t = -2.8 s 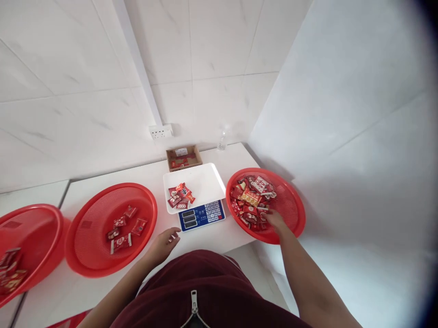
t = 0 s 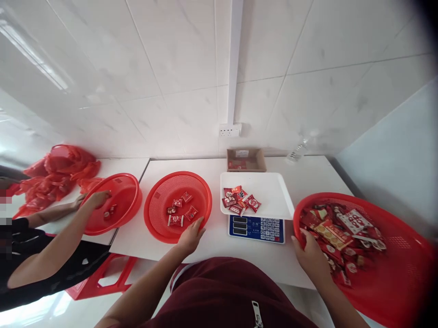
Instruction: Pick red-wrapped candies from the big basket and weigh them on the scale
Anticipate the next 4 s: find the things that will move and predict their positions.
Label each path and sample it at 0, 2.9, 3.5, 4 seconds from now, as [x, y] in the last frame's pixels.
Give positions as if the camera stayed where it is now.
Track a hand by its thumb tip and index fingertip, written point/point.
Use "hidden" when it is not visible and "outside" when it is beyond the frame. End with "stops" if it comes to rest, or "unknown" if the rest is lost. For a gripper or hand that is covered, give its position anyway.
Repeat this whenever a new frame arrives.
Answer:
red plastic mesh basket: [178, 207] [157, 237] [119, 217] [118, 218]
red plastic mesh basket: [111, 203] [134, 181] [182, 189] [184, 194]
left hand: [204, 230]/[204, 219] [150, 190]/[148, 196] [162, 192]/[156, 189] [201, 220]/[201, 211]

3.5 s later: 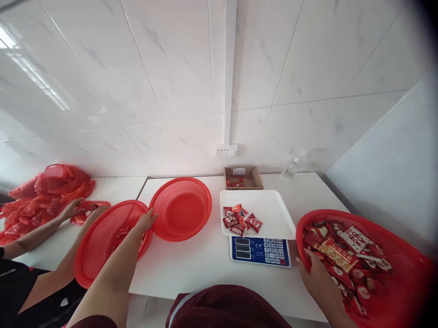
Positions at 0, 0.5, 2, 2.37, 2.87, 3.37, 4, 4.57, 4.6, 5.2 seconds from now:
square red candy packet with white print: [254, 222] [254, 222] [254, 222] [248, 218] [241, 212] [228, 231] [237, 227] [230, 239] [230, 239] [233, 225]
orange-red candy packet: [240, 214] [240, 214] [240, 214] [245, 212] [237, 210] [223, 231] hidden hidden hidden hidden
small dark red candy with white lettering: [229, 221] [229, 221] [229, 221] [236, 216] [212, 210] [189, 204] stops
left hand: [161, 213]/[154, 210] [202, 243]/[201, 233] [211, 200]/[209, 196] [236, 224]/[241, 216] [213, 211]/[211, 204] [224, 221]/[225, 226] [192, 209]/[203, 211] [232, 232]/[228, 233] [233, 234]/[228, 233] unknown
right hand: [298, 257]/[303, 249] [298, 257]/[302, 249] [299, 256]/[304, 247] [247, 223]/[249, 211] [238, 211]/[235, 209] [228, 212]/[227, 214] [237, 209]/[235, 213] [228, 233]/[230, 236] [229, 234]/[231, 237] unknown

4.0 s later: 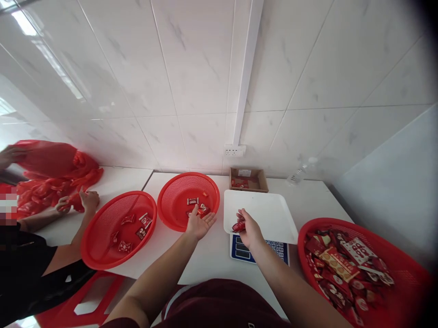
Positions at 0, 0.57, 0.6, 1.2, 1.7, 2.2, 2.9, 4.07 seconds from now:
square red candy packet with white print: [239, 226] [230, 236] [231, 237] [243, 227] [254, 218] stops
red candy packet with yellow lettering: hidden hidden hidden hidden hidden [394, 287] [258, 219] [254, 220]
left hand: [197, 204]/[207, 206] [235, 229]/[230, 230] [236, 231]/[231, 230] unknown
right hand: [241, 207]/[239, 212] [231, 230]/[232, 233] [232, 230]/[233, 234] unknown

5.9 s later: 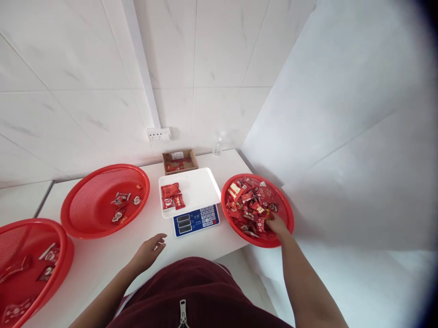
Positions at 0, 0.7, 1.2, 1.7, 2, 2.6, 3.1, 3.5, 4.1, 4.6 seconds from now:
small red and white candy: hidden hidden hidden [258, 206] [248, 201] [181, 197] [188, 197] [188, 197] [188, 197] [184, 192]
left hand: [163, 243]/[167, 238] [164, 244]/[168, 238] [162, 249]/[166, 242] [163, 249]/[167, 242] [159, 253]/[163, 244] [154, 258]/[157, 246] [153, 258]/[157, 247] [157, 260]/[161, 249] [183, 205]/[186, 202] [183, 199]/[186, 192]

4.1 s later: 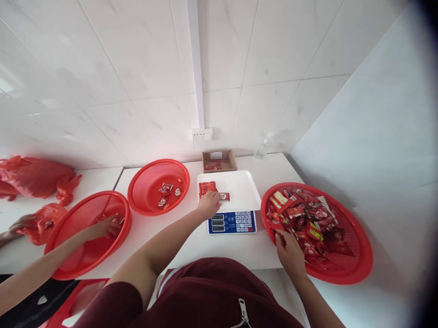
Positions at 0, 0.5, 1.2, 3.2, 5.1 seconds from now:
red plastic mesh basket: [88, 234] [88, 234] [88, 234] [104, 194] [158, 184]
red plastic mesh basket: [159, 186] [159, 186] [159, 186] [159, 186] [81, 240]
small red and white candy: [224, 196] [220, 191] [176, 194] stops
small dark red candy with white lettering: [166, 189] [166, 189] [166, 189] [166, 189] [90, 235]
left hand: [219, 203]/[222, 201] [220, 198]/[223, 191] [197, 230]/[199, 228] [123, 217]/[125, 207] [128, 221]/[125, 209]

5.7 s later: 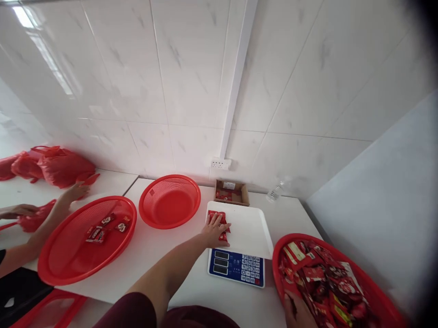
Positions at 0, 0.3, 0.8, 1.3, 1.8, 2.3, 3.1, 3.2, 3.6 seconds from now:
square red candy packet with white print: [211, 229] [211, 229] [211, 229] [194, 214] [176, 199] hidden hidden hidden hidden
long plain red snack packet: [217, 217] [219, 216] [194, 206] [169, 196] stops
bunch of red and yellow candy packets: hidden hidden hidden hidden hidden [319, 293] [236, 231] [224, 225] [219, 223]
left hand: [230, 247]/[230, 224] [226, 229]/[231, 225] [198, 198]/[200, 192] [215, 238]/[220, 235] [184, 213]/[187, 209] [202, 240]/[204, 237] [202, 255]/[205, 255] [197, 256]/[200, 256] [187, 260]/[190, 260]

